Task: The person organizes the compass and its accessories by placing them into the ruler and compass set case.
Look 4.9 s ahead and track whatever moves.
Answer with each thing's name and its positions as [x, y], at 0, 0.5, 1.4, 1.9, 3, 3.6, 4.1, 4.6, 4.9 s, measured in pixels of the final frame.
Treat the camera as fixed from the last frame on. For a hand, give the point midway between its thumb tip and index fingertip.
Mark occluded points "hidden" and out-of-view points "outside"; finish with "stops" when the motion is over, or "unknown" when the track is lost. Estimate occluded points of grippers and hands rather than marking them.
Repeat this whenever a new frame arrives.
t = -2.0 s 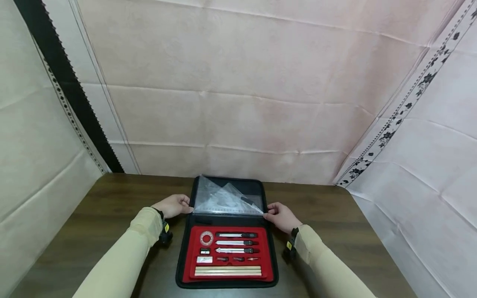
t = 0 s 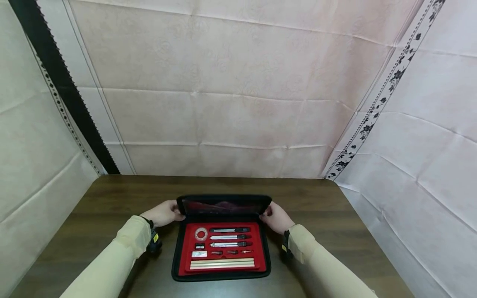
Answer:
black zippered compass set case: [222, 235] [222, 238] [221, 225] stops
left hand: [182, 215] [185, 213] [190, 209] stops
right hand: [260, 214] [262, 215] [257, 204] [258, 204] [258, 205] [262, 211] [260, 209] [261, 213] [262, 215]

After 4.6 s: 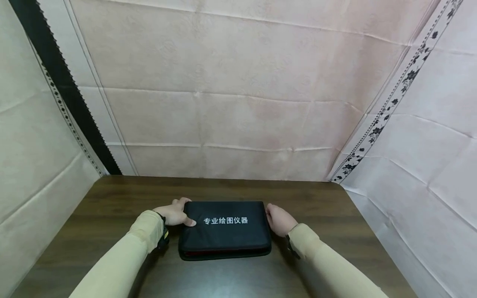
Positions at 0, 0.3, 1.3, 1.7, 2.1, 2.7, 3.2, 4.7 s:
left hand: [191, 212] [191, 213] [191, 212] [191, 212] [188, 213] [196, 233] [197, 233] [206, 239]
right hand: [265, 217] [266, 219] [267, 223] [269, 234] [270, 237] [271, 244] [265, 259] [259, 209]

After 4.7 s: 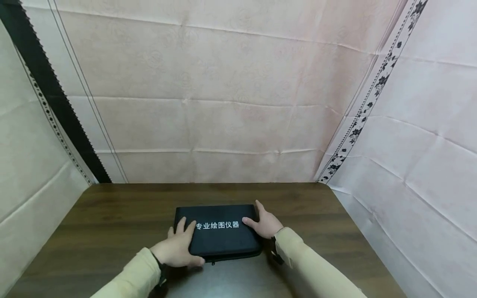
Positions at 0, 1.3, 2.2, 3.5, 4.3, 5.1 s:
left hand: [198, 241] [202, 241] [184, 243] [178, 249] [171, 253] [172, 241]

